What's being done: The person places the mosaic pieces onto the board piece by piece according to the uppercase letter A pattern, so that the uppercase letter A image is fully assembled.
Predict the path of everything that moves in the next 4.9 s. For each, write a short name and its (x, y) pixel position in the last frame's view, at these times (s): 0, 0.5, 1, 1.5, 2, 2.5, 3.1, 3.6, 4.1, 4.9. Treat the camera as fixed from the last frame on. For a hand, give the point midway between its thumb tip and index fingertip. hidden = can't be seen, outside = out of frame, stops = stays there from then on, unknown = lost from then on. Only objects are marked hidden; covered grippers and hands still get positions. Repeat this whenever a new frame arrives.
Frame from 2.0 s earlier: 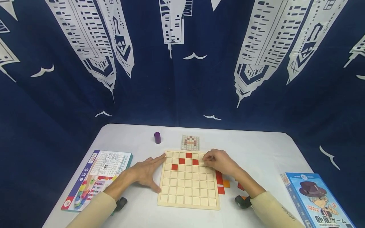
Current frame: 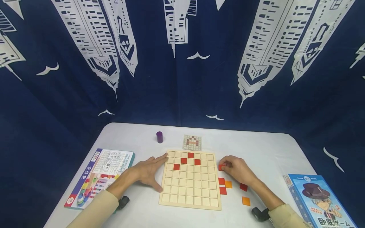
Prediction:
red square tile: (221, 168) (219, 166) (213, 166) (203, 164) (194, 164) (184, 168) (176, 173) stops
right hand: (225, 167) (223, 165) (216, 165) (206, 163) (198, 163) (188, 167) (181, 171) stops

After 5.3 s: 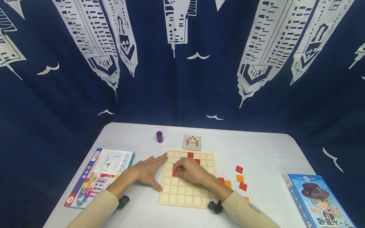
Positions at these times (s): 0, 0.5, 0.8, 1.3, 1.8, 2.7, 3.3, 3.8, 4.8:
red square tile: (221, 180) (221, 180) (221, 180) (221, 180) (221, 181) (221, 179) (221, 175) (222, 173) (211, 172)
right hand: (179, 173) (183, 173) (192, 172) (214, 171) (223, 178) (224, 179) (225, 175) (225, 173) (215, 171)

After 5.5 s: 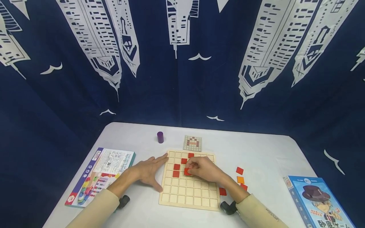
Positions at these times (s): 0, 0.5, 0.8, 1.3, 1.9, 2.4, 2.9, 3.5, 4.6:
red square tile: (187, 172) (177, 179) stops
right hand: (191, 171) (182, 178) (180, 181) (179, 181) (179, 181) (179, 181) (190, 177) (225, 171) (242, 171)

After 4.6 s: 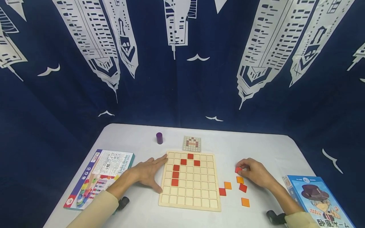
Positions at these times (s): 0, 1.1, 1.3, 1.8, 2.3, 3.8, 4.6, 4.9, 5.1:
red square tile: (238, 170) (231, 167) (225, 166) (208, 166) (204, 170) stops
right hand: (241, 171) (235, 166) (228, 165) (211, 166) (208, 169) (207, 169) (211, 168) (224, 168) (234, 171)

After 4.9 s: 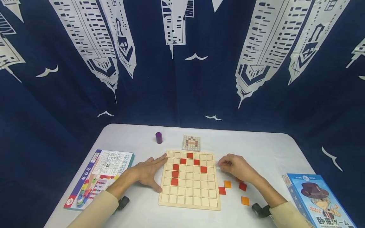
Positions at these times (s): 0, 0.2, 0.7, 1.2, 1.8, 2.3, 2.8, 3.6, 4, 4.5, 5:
red square tile: (242, 186) (242, 186) (242, 186) (242, 186) (243, 187) (232, 180) (209, 176) (204, 177) stops
right hand: (223, 167) (234, 170) (247, 185) (246, 187) (247, 187) (235, 179) (213, 175) (206, 175) (207, 175) (217, 176) (225, 188)

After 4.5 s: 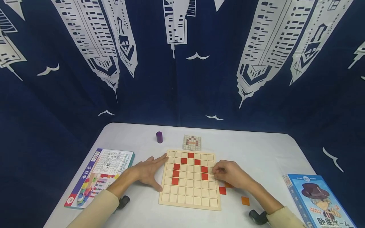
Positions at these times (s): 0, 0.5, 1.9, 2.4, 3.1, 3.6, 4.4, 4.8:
red square tile: (222, 191) (222, 190) (219, 187) (206, 184) stops
right hand: (217, 176) (225, 188) (222, 187) (210, 182) (209, 183) (208, 183) (209, 183) (221, 176)

